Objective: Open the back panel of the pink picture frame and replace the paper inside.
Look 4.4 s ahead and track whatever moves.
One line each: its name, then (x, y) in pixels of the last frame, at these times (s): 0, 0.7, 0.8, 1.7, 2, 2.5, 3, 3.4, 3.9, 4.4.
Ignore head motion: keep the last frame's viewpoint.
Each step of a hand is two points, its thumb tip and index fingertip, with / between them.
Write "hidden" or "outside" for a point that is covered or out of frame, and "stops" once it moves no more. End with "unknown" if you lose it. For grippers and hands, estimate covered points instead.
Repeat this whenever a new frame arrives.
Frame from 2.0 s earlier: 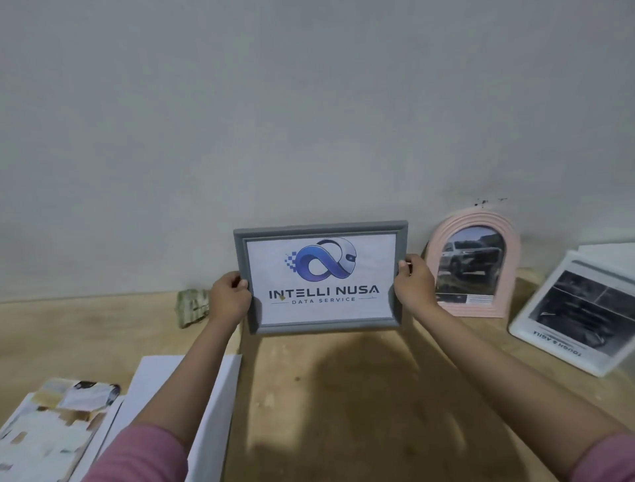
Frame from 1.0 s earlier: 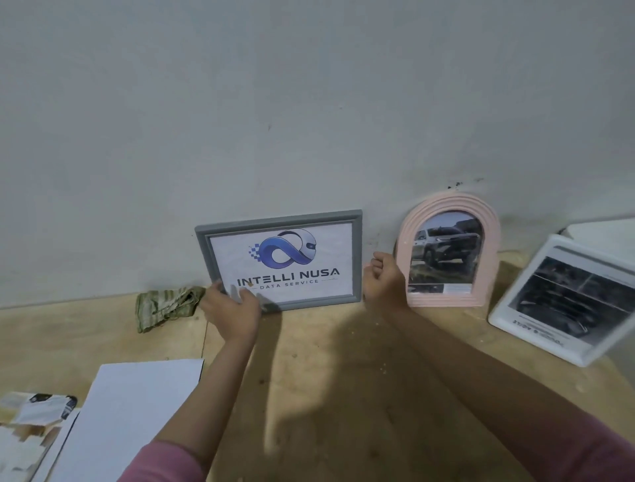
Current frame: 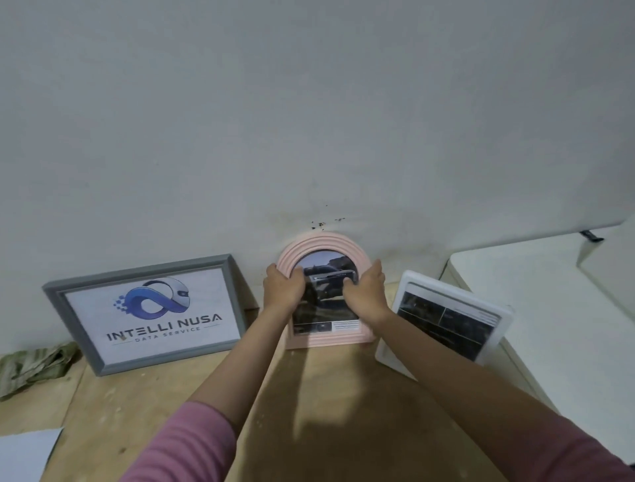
pink arched picture frame: (325, 291) (283, 327) (262, 367) outside outside outside outside outside outside outside
brown arched back panel: hidden hidden (274, 340) outside outside outside outside outside outside outside
arched car print with 'ADVANCED' dashboard side: (325, 291) hidden hidden hidden hidden hidden hidden hidden hidden outside
left hand: (299, 265)/(277, 264) (242, 275)/(251, 305) (235, 320)/(235, 331) outside outside outside outside outside outside outside
right hand: (344, 282)/(374, 258) (322, 343)/(316, 336) (297, 386)/(294, 380) (337, 465)/(323, 464) (350, 470)/(343, 453) (333, 466)/(326, 449) (302, 481)/(293, 471) (293, 481)/(286, 477) (298, 481)/(298, 460) outside

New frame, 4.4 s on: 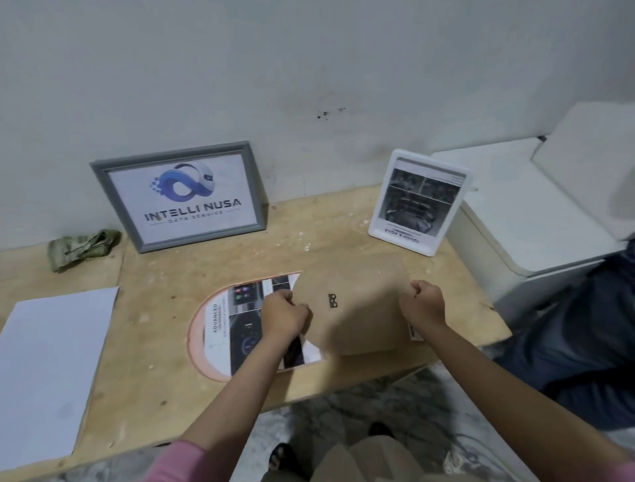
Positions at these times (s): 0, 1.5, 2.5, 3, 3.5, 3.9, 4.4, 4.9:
brown arched back panel: (357, 303) (420, 308) (420, 308) (420, 308) (420, 308) hidden hidden hidden
arched car print with 'ADVANCED' dashboard side: (253, 326) (274, 324) (267, 324) (264, 312) (249, 299) (154, 318) (39, 364) (42, 363)
left hand: (302, 306)/(303, 308) (269, 329)/(242, 326) (257, 328)/(210, 318) (225, 304)/(220, 301) (206, 315)/(204, 312) (113, 368)/(89, 375) (1, 426)/outside outside
right hand: (404, 299)/(407, 304) (301, 309)/(302, 277) (291, 315)/(292, 283) (292, 297)/(297, 278) (291, 267)/(288, 263) (188, 269)/(175, 263) (66, 303)/(66, 295) (57, 322)/(73, 305)

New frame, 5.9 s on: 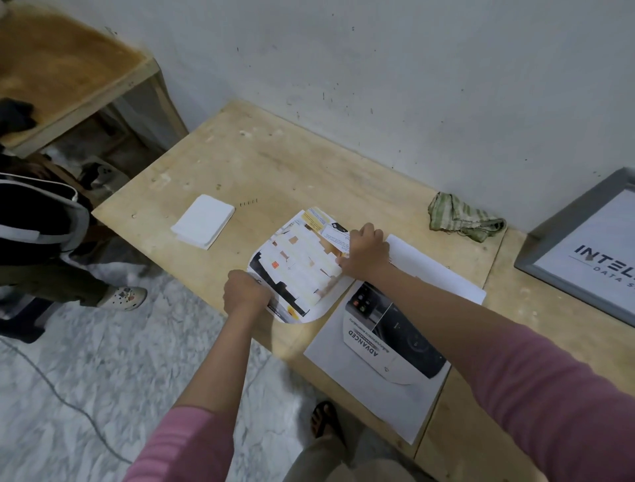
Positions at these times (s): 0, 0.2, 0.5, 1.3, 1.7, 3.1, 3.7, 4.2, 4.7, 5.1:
arched Toyota truck print with white back: (303, 308) (303, 308) (299, 304) (224, 242) (223, 238) (519, 347) outside (604, 466) (609, 468) (621, 481)
white sheet with orange and black patches: (300, 264) (301, 263) (302, 261) (310, 257) (322, 269) (304, 260) stops
left hand: (273, 300)/(262, 291) (274, 299)/(259, 288) (271, 299)/(262, 293) (180, 285)/(177, 296) (172, 293)/(169, 303) (469, 324)/(469, 327) (595, 471)/(596, 474) outside/(609, 447) outside/(615, 444) outside
right hand: (341, 255)/(356, 241) (341, 256)/(357, 241) (346, 258)/(357, 244) (338, 246)/(346, 234) (305, 235)/(309, 225) (625, 371)/(630, 385) outside outside outside outside

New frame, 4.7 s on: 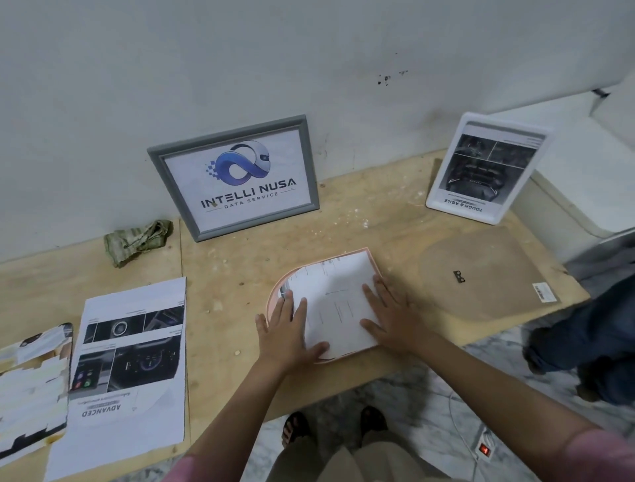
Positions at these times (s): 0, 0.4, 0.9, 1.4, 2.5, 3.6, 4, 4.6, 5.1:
brown arched back panel: (483, 273) (483, 273) (458, 283) (455, 284) (324, 308) stops
left hand: (328, 339)/(302, 295) (371, 306)/(349, 274) (457, 287)/(434, 285) (447, 283)/(420, 281) (300, 317)/(276, 319) (329, 348)/(266, 317) (328, 351)/(267, 316) (348, 343)/(313, 281) (316, 356)/(313, 282)
right hand: (360, 319)/(367, 280) (423, 288)/(432, 280) (515, 271)/(531, 262) (529, 269)/(537, 268) (384, 308)/(387, 294) (383, 319)/(377, 279) (382, 322)/(378, 287) (350, 304)/(355, 261) (365, 319)/(353, 264)

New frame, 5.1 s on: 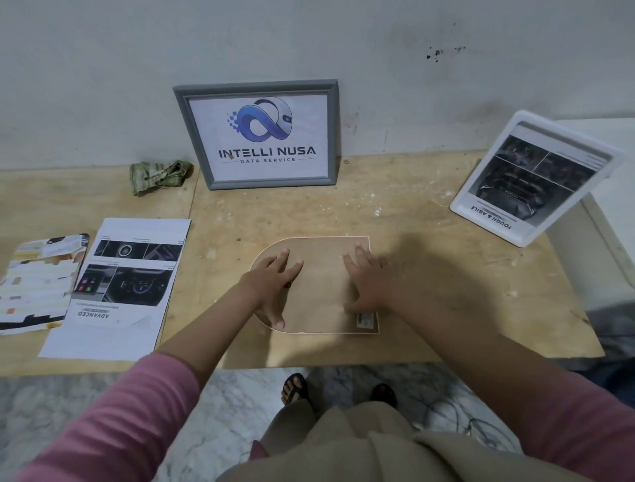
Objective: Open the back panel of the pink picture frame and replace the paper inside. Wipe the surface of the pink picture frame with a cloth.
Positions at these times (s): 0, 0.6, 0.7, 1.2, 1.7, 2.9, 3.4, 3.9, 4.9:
pink arched picture frame: (316, 285) (316, 285) (316, 285) (309, 286) (315, 271) (272, 221) (133, 259) (78, 241) (141, 226)
brown arched back panel: (316, 284) (314, 286) (313, 285) (310, 285) (316, 269) hidden hidden hidden hidden
arched Toyota truck print with white back: hidden hidden hidden hidden hidden (267, 218) (122, 255) (65, 235) (127, 220)
green striped cloth: (160, 176) (160, 176) (160, 176) (160, 176) (160, 176) (160, 176) (160, 176) (147, 178) (144, 167)
left hand: (283, 327)/(300, 257) (284, 323)/(286, 268) (283, 310)/(273, 265) (256, 293)/(252, 291) (261, 251)/(249, 251) (207, 215)/(226, 230) (51, 280)/(83, 282) (11, 254)/(32, 258) (75, 227)/(80, 248)
right hand: (340, 307)/(345, 249) (342, 319)/(345, 258) (340, 317)/(347, 264) (319, 340)/(351, 278) (312, 317)/(325, 284) (321, 188)/(305, 203) (200, 198)/(198, 192) (172, 189)/(154, 173) (178, 169)/(137, 152)

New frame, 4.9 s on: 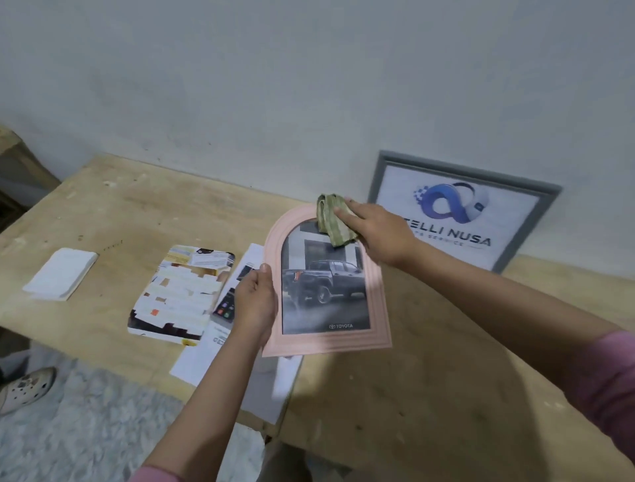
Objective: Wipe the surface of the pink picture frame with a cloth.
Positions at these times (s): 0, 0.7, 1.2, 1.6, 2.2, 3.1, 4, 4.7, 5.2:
pink arched picture frame: (325, 283) (401, 286) (468, 328) (468, 335) (413, 300) (474, 353) (439, 308) (464, 328) (447, 324)
arched Toyota truck print with white back: (323, 278) (402, 281) (467, 323) (467, 330) (413, 297) (473, 349) (440, 304) (463, 324) (447, 319)
green striped cloth: (335, 219) (477, 374) (521, 215) (463, 233) (439, 342) (470, 236) (432, 376) (483, 221) (389, 304)
left hand: (264, 263)/(265, 289) (340, 275)/(351, 303) (399, 294)/(403, 328) (396, 299)/(400, 332) (348, 284)/(359, 317) (406, 307)/(409, 342) (366, 283)/(372, 318) (396, 291)/(410, 309) (342, 292)/(372, 277)
right hand: (366, 229)/(336, 203) (495, 361)/(464, 355) (536, 249)/(529, 241) (497, 279)/(471, 245) (482, 349)/(438, 328) (496, 280)/(478, 226) (471, 376)/(426, 364) (490, 275)/(480, 226) (422, 326)/(367, 292)

